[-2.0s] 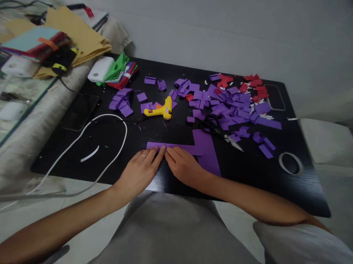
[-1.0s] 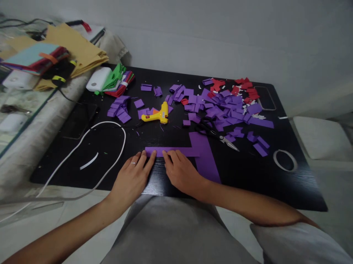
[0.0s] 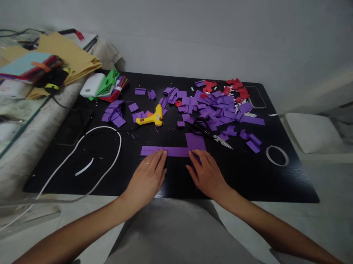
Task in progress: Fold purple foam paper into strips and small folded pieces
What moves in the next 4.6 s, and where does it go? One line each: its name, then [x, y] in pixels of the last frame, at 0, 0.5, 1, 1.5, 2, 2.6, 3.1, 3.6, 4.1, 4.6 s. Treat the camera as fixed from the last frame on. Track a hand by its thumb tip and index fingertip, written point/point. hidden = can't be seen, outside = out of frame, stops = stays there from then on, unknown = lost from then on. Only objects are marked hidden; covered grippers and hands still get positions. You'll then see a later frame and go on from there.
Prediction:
narrow folded purple paper strip: [168, 152] [169, 151] [169, 151] [167, 149] [170, 135] [168, 161] [173, 161] [164, 162] [161, 163] [160, 166]
left hand: [164, 168]/[165, 153] [159, 168]/[154, 153] [149, 161]/[150, 151] [151, 155]/[152, 153] [144, 117]/[146, 111] [179, 141]/[174, 138] [176, 135]/[173, 142] [180, 139]/[174, 143] [181, 141]/[175, 145] [178, 140]/[175, 146]
right hand: [188, 165]/[189, 153] [188, 165]/[188, 153] [191, 163]/[189, 153] [178, 158]/[177, 148] [171, 142]/[170, 145] [176, 138]/[178, 139] [178, 136]/[179, 138] [179, 138]/[179, 141] [179, 137]/[179, 140] [177, 139]/[178, 143]

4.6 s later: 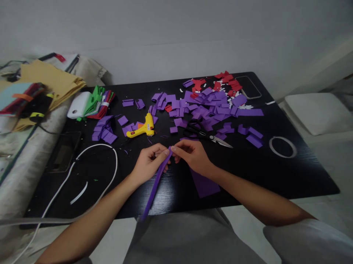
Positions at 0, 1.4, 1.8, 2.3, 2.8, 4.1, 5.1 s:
narrow folded purple paper strip: [156, 183] [149, 180] [148, 182] [148, 181] [151, 182] [154, 180] [164, 155]
right hand: [169, 150]/[172, 153] [169, 157]/[170, 153] [169, 158]/[170, 157] [168, 158]/[170, 155] [169, 155]/[172, 156] [171, 149]/[174, 152] [176, 138]/[178, 141]

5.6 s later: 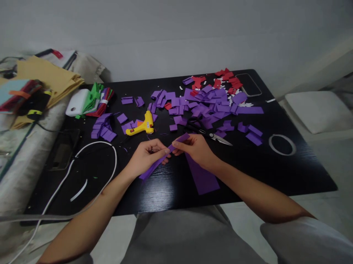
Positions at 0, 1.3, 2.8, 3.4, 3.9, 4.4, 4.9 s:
narrow folded purple paper strip: [164, 155] [162, 159] [170, 154] [170, 149] [174, 144] [161, 132] [176, 167]
left hand: [171, 150]/[167, 153] [170, 150]/[168, 152] [170, 151]/[167, 153] [171, 149]/[169, 150] [171, 150]/[168, 152] [142, 126]/[140, 131] [167, 144]/[164, 148]
right hand: [171, 143]/[173, 145] [173, 141]/[174, 143] [182, 129]/[185, 131] [175, 138]/[177, 136] [176, 137]/[178, 137] [178, 138]/[179, 136] [167, 152]/[166, 156]

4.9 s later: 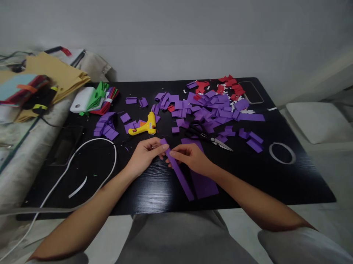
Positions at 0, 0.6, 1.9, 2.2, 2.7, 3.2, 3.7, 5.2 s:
narrow folded purple paper strip: [177, 169] [179, 175] [180, 179] [180, 178] [185, 182] [186, 183] [190, 181] [189, 180]
left hand: [169, 146]/[166, 150] [174, 150]/[169, 157] [175, 151]/[171, 160] [174, 153]/[171, 162] [172, 152]/[174, 146] [171, 153]/[174, 148] stops
right hand: [169, 153]/[168, 157] [172, 148]/[173, 150] [172, 149]/[173, 149] [171, 150]/[174, 151] stops

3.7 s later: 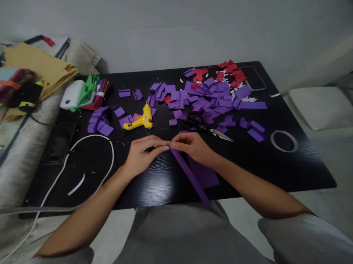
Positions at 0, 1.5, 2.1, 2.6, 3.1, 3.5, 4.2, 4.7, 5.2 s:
narrow folded purple paper strip: [189, 174] [187, 173] [183, 174] [185, 167] [187, 167] [181, 158] [177, 154] [175, 153] [171, 152]
left hand: [168, 148]/[171, 145] [169, 148]/[171, 143] [168, 145]/[166, 150] [164, 141]/[162, 147] [166, 141]/[166, 144] [160, 137]/[159, 141] [162, 140]/[161, 142] [165, 145]/[164, 145] [165, 149]/[164, 149]
right hand: [169, 146]/[170, 148] [169, 144]/[171, 146] [166, 148]/[170, 149] [166, 144]/[164, 151] [166, 146]/[165, 154] [166, 147]/[165, 155] [167, 148]/[166, 151] [167, 150]/[168, 152] [169, 151]/[168, 153]

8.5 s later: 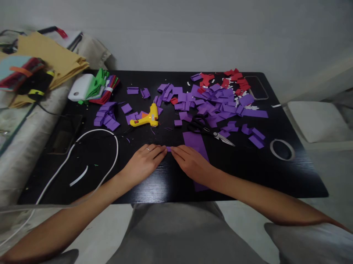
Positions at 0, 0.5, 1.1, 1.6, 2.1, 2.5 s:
narrow folded purple paper strip: [169, 149] [170, 154] [172, 193] [174, 198] stops
wide flat purple paper strip: [198, 150] [198, 150] [201, 182] [225, 168] stops
left hand: [159, 155]/[167, 150] [160, 163]/[167, 157] [162, 205]/[167, 200] [159, 208]/[170, 201] stops
right hand: [176, 159]/[169, 153] [178, 165]/[169, 159] [181, 208]/[177, 198] [188, 207]/[181, 199] [184, 208]/[177, 204] [185, 207]/[177, 204]

